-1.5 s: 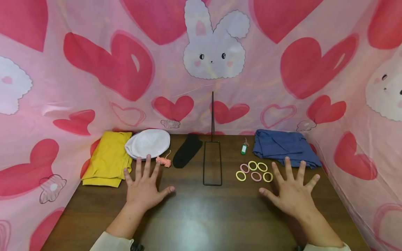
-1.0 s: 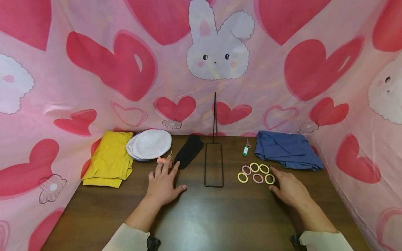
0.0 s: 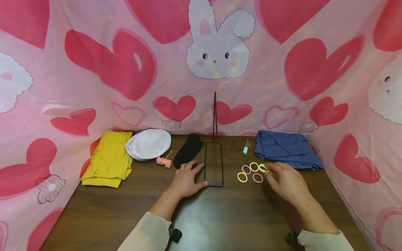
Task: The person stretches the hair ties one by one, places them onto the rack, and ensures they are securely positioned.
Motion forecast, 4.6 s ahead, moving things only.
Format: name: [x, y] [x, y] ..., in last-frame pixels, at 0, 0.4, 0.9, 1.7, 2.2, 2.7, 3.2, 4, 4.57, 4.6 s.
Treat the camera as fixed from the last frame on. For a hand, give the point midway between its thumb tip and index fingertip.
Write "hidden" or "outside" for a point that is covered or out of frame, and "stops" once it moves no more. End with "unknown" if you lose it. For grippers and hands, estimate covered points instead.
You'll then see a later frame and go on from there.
yellow hair tie: [264, 169] [252, 161] [240, 149] [220, 138] [217, 137] [216, 122] [216, 106] [213, 100] stops
right hand: [267, 170] [256, 163] [242, 153] [222, 140] [220, 138] [219, 125] [219, 107] [220, 99] [230, 118] [231, 119]

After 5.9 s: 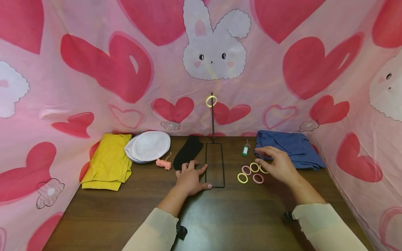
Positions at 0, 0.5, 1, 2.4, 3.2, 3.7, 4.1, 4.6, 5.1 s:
yellow hair tie: [264, 169] [264, 169] [264, 168] [254, 160] [238, 149] [229, 143] [220, 139] [218, 137] [216, 125]
right hand: [258, 156] [265, 165] [266, 168] [256, 161] [240, 151] [230, 144] [221, 142] [219, 137] [217, 126]

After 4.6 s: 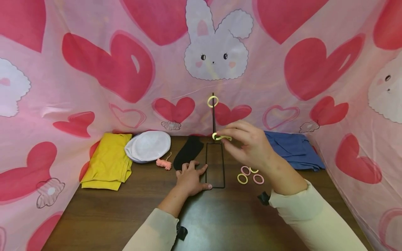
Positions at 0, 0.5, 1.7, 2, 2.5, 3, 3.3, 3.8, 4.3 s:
yellow hair tie: [219, 137] [217, 125] [217, 103] [213, 102] stops
right hand: [221, 138] [219, 127] [217, 103] [223, 110] [233, 128] [243, 144] [247, 152] [256, 161] [257, 166]

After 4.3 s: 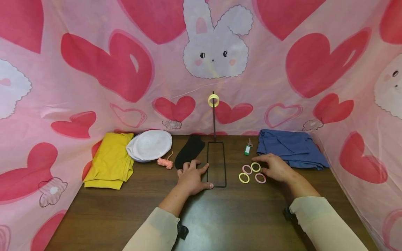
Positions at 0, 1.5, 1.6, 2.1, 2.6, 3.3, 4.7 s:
yellow hair tie: [256, 167] [246, 156] [244, 155] [235, 149] [228, 142] [219, 138] [216, 106]
right hand: [258, 165] [249, 157] [247, 156] [238, 151] [232, 144] [222, 139] [217, 108]

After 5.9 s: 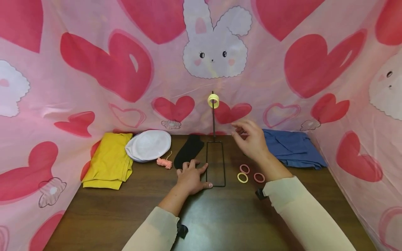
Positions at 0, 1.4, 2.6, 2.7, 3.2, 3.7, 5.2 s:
pink hair tie: [244, 169] [245, 169] [243, 162] [242, 161] [236, 155] [229, 150] [217, 131]
right hand: [233, 129] [245, 168] [244, 163] [244, 162] [239, 156] [231, 151] [220, 132]

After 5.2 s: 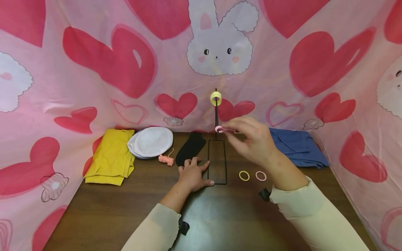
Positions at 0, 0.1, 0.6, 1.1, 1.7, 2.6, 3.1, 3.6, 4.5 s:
pink hair tie: [221, 130] [221, 127] [220, 113] [218, 101] stops
yellow hair tie: [244, 176] [244, 176] [244, 176] [244, 176] [244, 176] [244, 176] [244, 176] [244, 175] [242, 168]
right hand: [224, 130] [224, 128] [223, 115] [221, 104] [229, 116] [241, 157] [245, 172] [245, 173] [243, 166]

